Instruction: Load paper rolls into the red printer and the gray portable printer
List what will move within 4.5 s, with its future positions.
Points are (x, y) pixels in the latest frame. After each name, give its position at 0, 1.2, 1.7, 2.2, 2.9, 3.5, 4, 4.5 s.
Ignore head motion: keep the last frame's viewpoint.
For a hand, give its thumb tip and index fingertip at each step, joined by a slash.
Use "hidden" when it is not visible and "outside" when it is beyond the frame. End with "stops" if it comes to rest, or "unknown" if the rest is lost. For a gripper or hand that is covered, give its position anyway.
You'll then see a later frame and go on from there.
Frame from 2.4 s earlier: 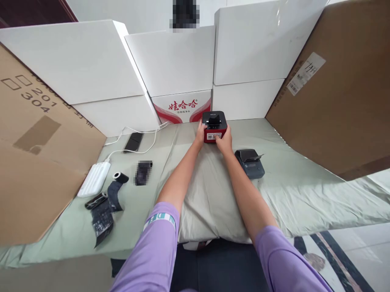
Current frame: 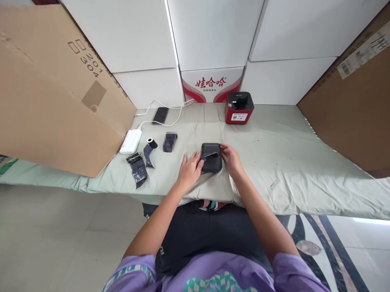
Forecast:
paper roll with dark tail: hidden hidden hidden (214, 152) (213, 151) (170, 136) hidden hidden
paper roll with dark printed tail: (134, 160) (134, 160) (134, 160) (134, 160) (134, 160) (134, 160) (134, 160) (123, 155)

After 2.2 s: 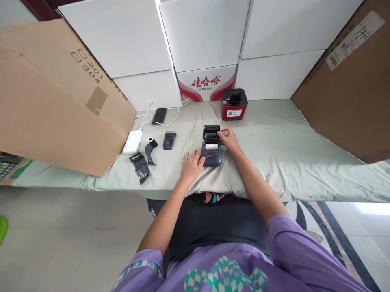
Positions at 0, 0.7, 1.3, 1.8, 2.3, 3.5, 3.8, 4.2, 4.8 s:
paper roll with dark tail: (211, 147) (211, 146) (169, 134) hidden hidden (168, 149) stops
paper roll with dark printed tail: (137, 158) (137, 158) (137, 158) (137, 158) (126, 154) (210, 144) (212, 147) (211, 138) (216, 139)
left hand: (203, 157)/(202, 149) (203, 157)/(202, 149) (207, 166)/(204, 155) (211, 175)/(206, 159) (210, 174)/(206, 161) (208, 173)/(203, 161) stops
right hand: (216, 131)/(221, 132) (210, 149)/(213, 144) (168, 136)/(168, 130) (142, 147)/(140, 145) (130, 155)/(128, 154) (211, 148)/(206, 140) (211, 143)/(208, 142) (216, 137)/(214, 138) (215, 136)/(218, 130)

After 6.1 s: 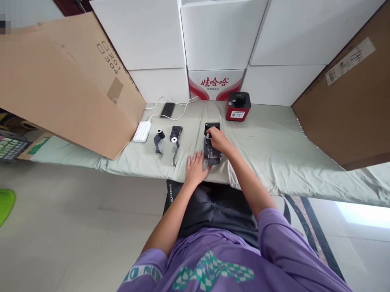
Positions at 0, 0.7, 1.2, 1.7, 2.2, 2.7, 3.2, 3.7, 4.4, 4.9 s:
gray portable printer: (212, 146) (212, 146) (212, 146) (212, 146) (212, 146) (213, 144) (213, 148) (213, 148) (214, 148) (261, 145)
left hand: (208, 165)/(205, 154) (208, 165)/(205, 153) (208, 165)/(205, 153) (207, 162)/(204, 151) (203, 161)/(202, 152) (202, 129)/(208, 127) (208, 142)/(206, 130) (209, 142)/(207, 131) (209, 150)/(206, 145) (258, 146)/(251, 141)
right hand: (213, 139)/(206, 135) (214, 139)/(210, 140) (225, 131)/(223, 128) (227, 137)/(223, 134) (225, 138)/(222, 134) (223, 133)/(220, 129) (218, 141)/(216, 132) (217, 142)/(217, 131) (223, 146)/(218, 144) (270, 143)/(265, 140)

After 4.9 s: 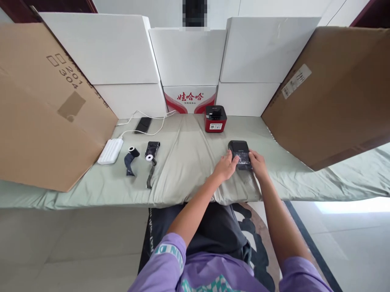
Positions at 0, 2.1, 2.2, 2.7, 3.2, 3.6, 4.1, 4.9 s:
red printer with black lid: (215, 119) (191, 159) (191, 158) (191, 159) (191, 161) (192, 160) (193, 149) (194, 148)
paper roll with dark tail: hidden hidden hidden hidden (191, 155) (191, 155) (191, 155) (194, 145)
left hand: (237, 156)/(231, 151) (179, 159)/(184, 154) (179, 159)/(185, 153) (180, 159)/(183, 153) (181, 160)/(183, 152) (179, 156)/(182, 150) (180, 150)/(181, 140) (197, 145)/(198, 142)
right hand: (248, 151)/(243, 149) (199, 171)/(205, 156) (199, 172)/(204, 156) (197, 173)/(203, 156) (198, 173)/(202, 156) (197, 172)/(203, 155) (199, 162)/(203, 146) (210, 136)/(209, 135)

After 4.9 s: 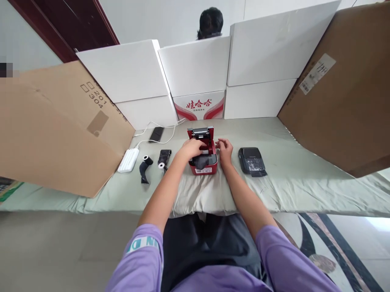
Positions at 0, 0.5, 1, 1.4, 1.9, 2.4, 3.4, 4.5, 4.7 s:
paper roll with dark tail: (161, 166) (161, 166) (161, 166) (161, 166) (160, 169) (179, 155) (202, 153) hidden hidden
paper roll with dark tail: (203, 152) (184, 149) (122, 171) (129, 175) stops
left hand: (206, 152)/(207, 149) (186, 153)/(186, 143) (127, 171)/(122, 165) (134, 175)/(130, 170) (162, 171)/(164, 163) (183, 155)/(180, 142) (203, 147)/(206, 146) (190, 153)/(189, 144) (189, 153)/(189, 146)
right hand: (220, 142)/(218, 141) (216, 144)/(216, 142) (216, 144)/(215, 142) (216, 144)/(216, 142) (216, 144)/(216, 142) (216, 144)/(215, 142) (215, 140)/(213, 135) (209, 147)/(212, 135) (210, 147)/(212, 143)

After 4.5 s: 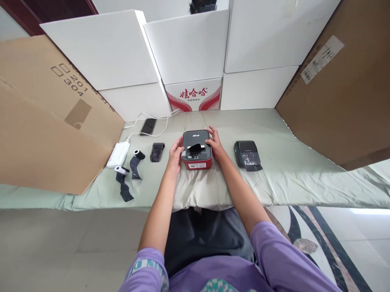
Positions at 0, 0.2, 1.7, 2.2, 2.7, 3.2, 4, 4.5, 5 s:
red printer with black lid: (197, 150) (197, 151) (222, 112) (220, 115) stops
gray portable printer: (247, 155) (247, 155) (247, 155) (247, 155) (224, 156) (201, 161) stops
left hand: (185, 147)/(183, 137) (184, 147)/(184, 139) (212, 106)/(216, 102) (223, 136)/(221, 126) (215, 169)/(215, 146) (193, 172)/(194, 149) (191, 169)/(194, 156) (189, 168)/(194, 155) (187, 167)/(195, 155)
right hand: (205, 141)/(208, 127) (206, 140)/(208, 136) (223, 118)/(227, 107) (251, 129)/(249, 125) (235, 145)/(229, 138) (208, 153)/(209, 144) stops

